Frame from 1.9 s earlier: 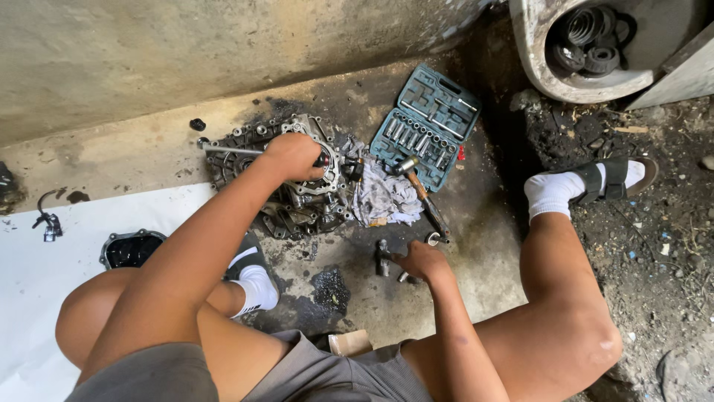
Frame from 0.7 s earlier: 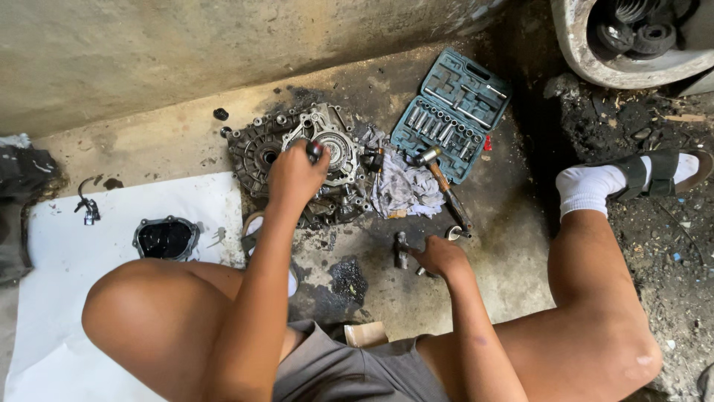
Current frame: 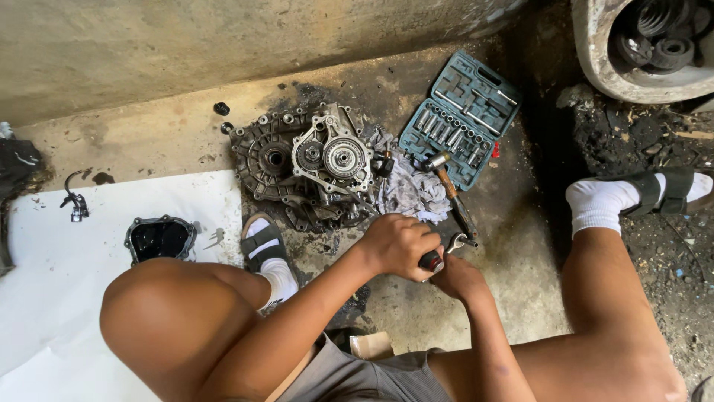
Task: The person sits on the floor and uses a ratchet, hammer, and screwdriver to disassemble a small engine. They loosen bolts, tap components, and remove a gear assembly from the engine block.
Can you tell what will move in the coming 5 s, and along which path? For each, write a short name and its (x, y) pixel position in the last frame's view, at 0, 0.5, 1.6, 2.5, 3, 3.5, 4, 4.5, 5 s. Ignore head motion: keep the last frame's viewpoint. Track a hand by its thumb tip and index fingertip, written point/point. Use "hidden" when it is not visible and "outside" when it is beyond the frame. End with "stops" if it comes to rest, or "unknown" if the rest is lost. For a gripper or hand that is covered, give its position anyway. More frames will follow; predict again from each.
flathead screwdriver with red and black handle: (393, 229) (402, 190) (408, 206) (412, 208) (407, 196) (398, 206) (352, 213) (390, 261) (373, 256)
steel ball-peen hammer with black grip: (433, 271) (429, 266) (430, 266) (435, 271) (434, 270) (434, 270) (434, 270) (415, 256) (393, 241)
left hand: (435, 258)/(423, 248) (454, 222)/(440, 208) (462, 233)/(450, 216) (446, 242)/(433, 229) (453, 228)/(440, 209) (452, 251)/(435, 222) (391, 261)/(378, 242) (433, 310)/(406, 284) (391, 323)/(390, 298)
right hand: (432, 270)/(440, 269) (426, 269)/(439, 263) (424, 266)/(438, 265) (425, 269)/(443, 272) (425, 268)/(440, 273) (437, 275)/(445, 276) (447, 292)/(453, 300) (439, 294)/(438, 287) (388, 234)/(367, 239)

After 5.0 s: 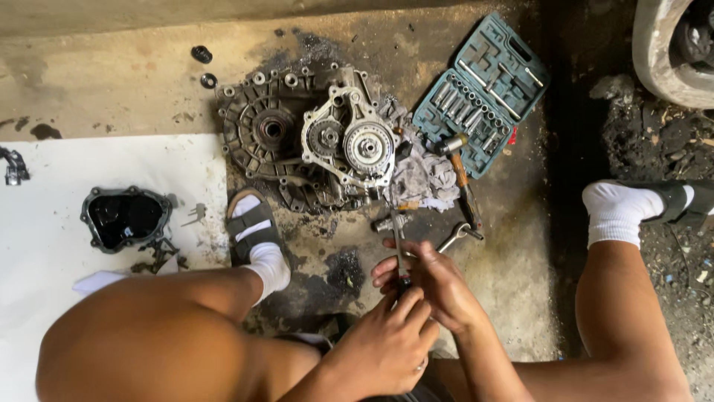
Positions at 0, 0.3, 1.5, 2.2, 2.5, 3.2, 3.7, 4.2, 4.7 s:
flathead screwdriver with red and black handle: (402, 274) (393, 234) (372, 244) (366, 233) (374, 238) (426, 237) (440, 262) (432, 254) (429, 242)
left hand: (423, 358)/(422, 327) (404, 297)/(382, 255) (372, 298)/(385, 301) (344, 256)/(375, 292) (349, 256)/(387, 295) (415, 276)/(410, 260) (381, 155)/(357, 137) (393, 168)/(360, 133) (383, 173)/(369, 142)
right hand: (420, 249)/(391, 249) (395, 203)/(381, 204) (369, 193)/(353, 185) (366, 188)/(353, 194) (370, 183)/(356, 193) (416, 223)/(405, 227) (431, 241)/(420, 248) (424, 244)/(414, 250) (427, 229)/(417, 231)

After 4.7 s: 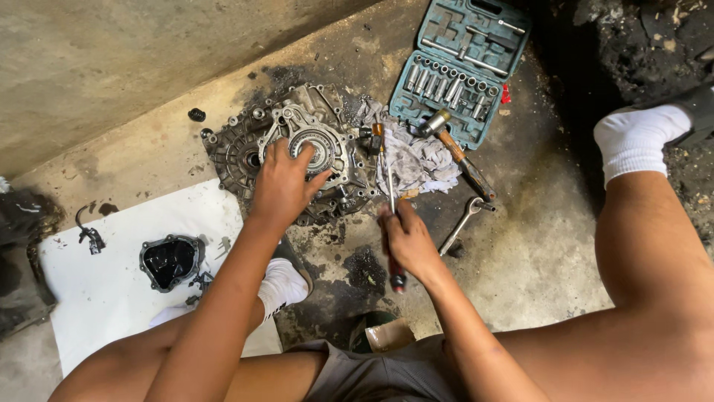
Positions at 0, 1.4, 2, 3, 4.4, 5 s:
flathead screwdriver with red and black handle: (394, 226) (321, 164) (365, 206) (398, 213) (367, 191) (370, 168)
left hand: (328, 172)/(309, 149) (302, 163)/(298, 161) (295, 153)/(286, 157) (314, 163)/(305, 145) (309, 162)/(306, 142) (302, 157)/(304, 140)
right hand: (386, 213)/(382, 217) (328, 179)/(328, 151) (353, 200)/(362, 202) (391, 203)/(394, 224) (367, 199)/(357, 184) (374, 174)/(365, 167)

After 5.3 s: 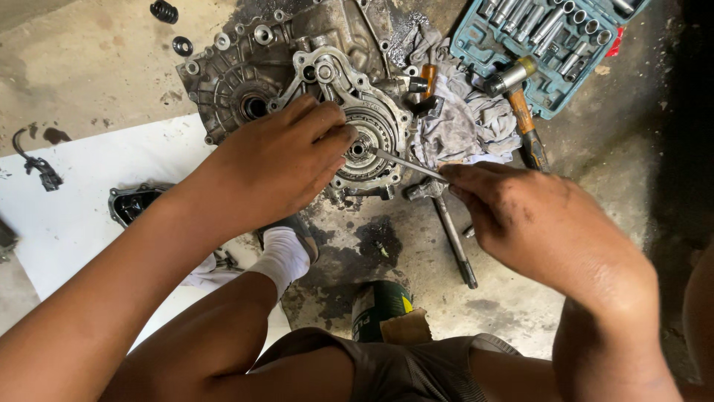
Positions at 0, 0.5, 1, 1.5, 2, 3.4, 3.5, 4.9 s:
flathead screwdriver with red and black handle: (455, 182) (461, 164) (362, 163) (367, 170) (367, 166) (482, 183) (479, 171) (442, 308)
left hand: (335, 167)/(346, 138) (352, 173)/(343, 131) (290, 175)/(289, 138) (308, 180)/(306, 189) (342, 167)/(346, 179) (358, 165)/(361, 130) (351, 160)/(361, 130) (352, 148)/(358, 130)
right hand: (470, 207)/(445, 171) (435, 172)/(430, 160) (405, 146)/(368, 120) (384, 177)/(362, 123) (379, 173)/(361, 124) (479, 189)/(469, 186) (480, 193)/(477, 180) (464, 322)/(459, 292)

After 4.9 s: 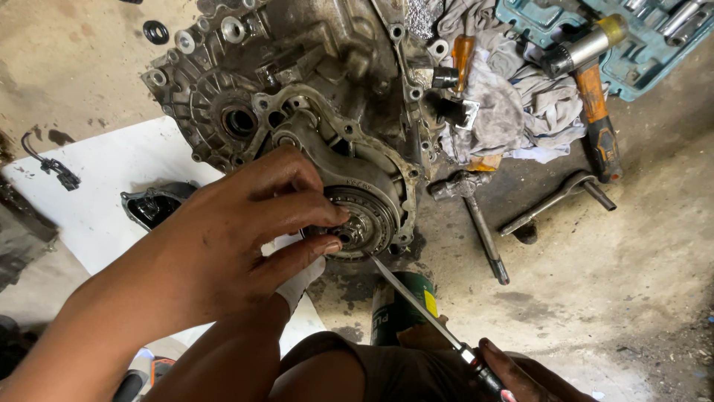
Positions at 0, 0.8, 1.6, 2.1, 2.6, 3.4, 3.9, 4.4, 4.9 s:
flathead screwdriver with red and black handle: (460, 347) (467, 342) (487, 332) (462, 341) (429, 331) outside (373, 332) (387, 331) (382, 326)
right hand: (484, 371)/(482, 329) (494, 356)/(490, 333) (515, 388)/(508, 338) outside/(491, 346) (451, 379)/(447, 317) outside (482, 257)/(493, 237) (467, 244)/(487, 225) (559, 200)/(571, 194)

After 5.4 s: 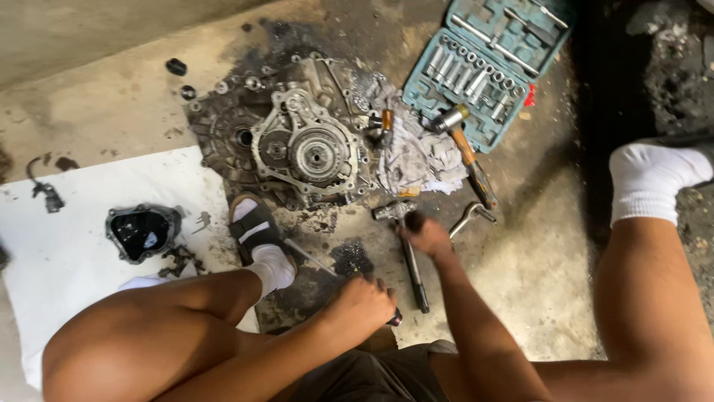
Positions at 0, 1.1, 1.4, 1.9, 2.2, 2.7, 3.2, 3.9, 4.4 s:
flathead screwdriver with red and black handle: (344, 281) (390, 217) (389, 211) (391, 204) (392, 202) (395, 195) (392, 197) (398, 194) (398, 197)
steel ball-peen hammer with black grip: (411, 257) (484, 285) (488, 297) (481, 296) (483, 300) (512, 311) (488, 317) (599, 370) (598, 380)
left hand: (374, 306)/(381, 292) (434, 267)/(426, 245) (438, 257)/(427, 234) (439, 251)/(426, 228) (440, 247)/(430, 229) (439, 237)/(433, 222) (440, 236)/(434, 222) (440, 231)/(437, 217) (436, 231)/(435, 215)
right hand: (399, 220)/(413, 206) (502, 254)/(486, 246) (512, 278)/(499, 258) (505, 274)/(492, 250) (506, 278)/(494, 253) (555, 326)/(504, 307) (530, 336)/(481, 334) outside/(544, 391) outside/(541, 396)

